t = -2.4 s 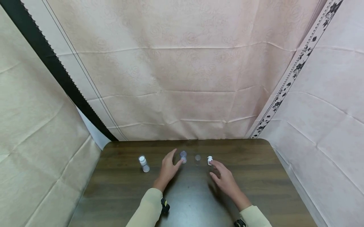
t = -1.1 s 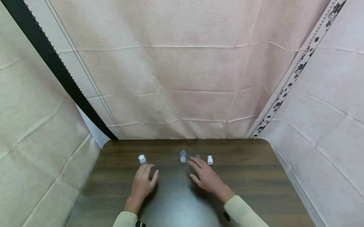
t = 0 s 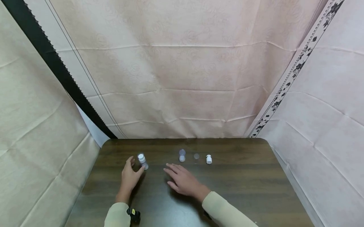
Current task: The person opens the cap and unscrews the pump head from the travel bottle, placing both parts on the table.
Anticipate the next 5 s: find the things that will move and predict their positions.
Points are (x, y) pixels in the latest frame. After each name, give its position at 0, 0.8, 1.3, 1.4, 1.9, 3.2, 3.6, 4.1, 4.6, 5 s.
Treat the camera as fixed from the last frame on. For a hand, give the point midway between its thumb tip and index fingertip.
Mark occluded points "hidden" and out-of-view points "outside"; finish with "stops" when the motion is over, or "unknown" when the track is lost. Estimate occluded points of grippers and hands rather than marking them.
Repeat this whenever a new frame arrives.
clear plastic travel bottle: (144, 165) (144, 164) (144, 165) (144, 164) (146, 166) (171, 166) (178, 167) (185, 170) (188, 171) (190, 172)
clear plastic cap: (140, 156) (141, 156) (143, 156) (144, 156) (153, 157) (182, 163) (190, 165) (198, 169) (201, 169) (204, 170)
white pump head: (142, 158) (141, 158) (143, 158) (144, 157) (152, 159) (179, 164) (187, 166) (194, 168) (197, 169) (200, 170)
left hand: (137, 161) (142, 163) (144, 163) (144, 163) (148, 164) (170, 165) (177, 166) (184, 169) (187, 170) (190, 171)
right hand: (165, 176) (162, 167) (164, 165) (166, 165) (174, 162) (184, 163) (189, 164) (193, 167) (196, 169) (199, 170)

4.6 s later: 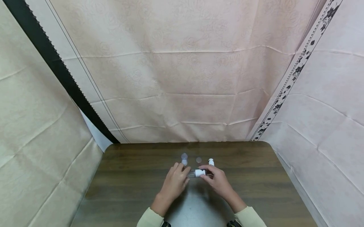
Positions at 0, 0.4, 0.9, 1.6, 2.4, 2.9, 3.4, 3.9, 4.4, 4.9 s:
left hand: (189, 173) (192, 175) (194, 176) (195, 177) (195, 178) stops

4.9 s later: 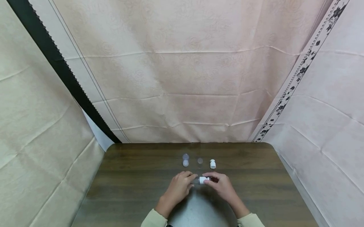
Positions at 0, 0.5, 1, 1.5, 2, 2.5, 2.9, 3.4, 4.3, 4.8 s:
clear plastic travel bottle: (195, 181) (182, 179) (183, 179) (183, 178) (181, 177) (180, 175) (179, 175) (180, 175) (181, 175) (185, 175)
clear plastic cap: (208, 180) (215, 174) (215, 176) (213, 173) (207, 170) (204, 170) (202, 172) stops
white pump head: (204, 180) (192, 177) (193, 178) (193, 174) (190, 172) (189, 170) (188, 170) (189, 170) (191, 170) (195, 171)
left hand: (194, 180) (184, 179) (184, 179) (185, 177) (182, 175) stops
right hand: (201, 178) (212, 173) (213, 176) (210, 173) (204, 170) (200, 170) (198, 172) (196, 174) (199, 171) (201, 170)

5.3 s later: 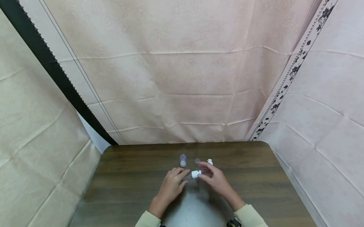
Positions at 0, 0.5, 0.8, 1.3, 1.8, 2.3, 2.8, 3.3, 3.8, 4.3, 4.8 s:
clear plastic travel bottle: (187, 177) (191, 178) (192, 179) stops
white pump head: (196, 174) (201, 176) (201, 177) stops
right hand: (197, 169) (195, 174) (197, 176) (198, 177) (198, 177) (197, 179) (198, 175) (198, 175) (198, 177) (199, 179) (199, 174)

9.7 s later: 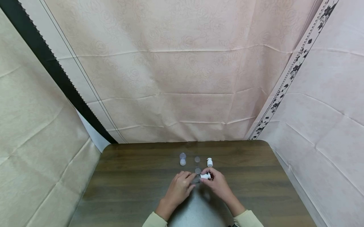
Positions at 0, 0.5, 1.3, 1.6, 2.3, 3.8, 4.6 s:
clear plastic travel bottle: (195, 180) (194, 179) (190, 177) (190, 177) (188, 176) (186, 173) (183, 169)
white pump head: (205, 177) (205, 172) (210, 169) (210, 168) (210, 171) (211, 174) (211, 174)
left hand: (195, 180) (194, 179) (190, 177) (189, 176) (188, 176) (185, 172) (183, 168)
right hand: (200, 177) (201, 173) (208, 168) (208, 168) (208, 170) (209, 173) (210, 174)

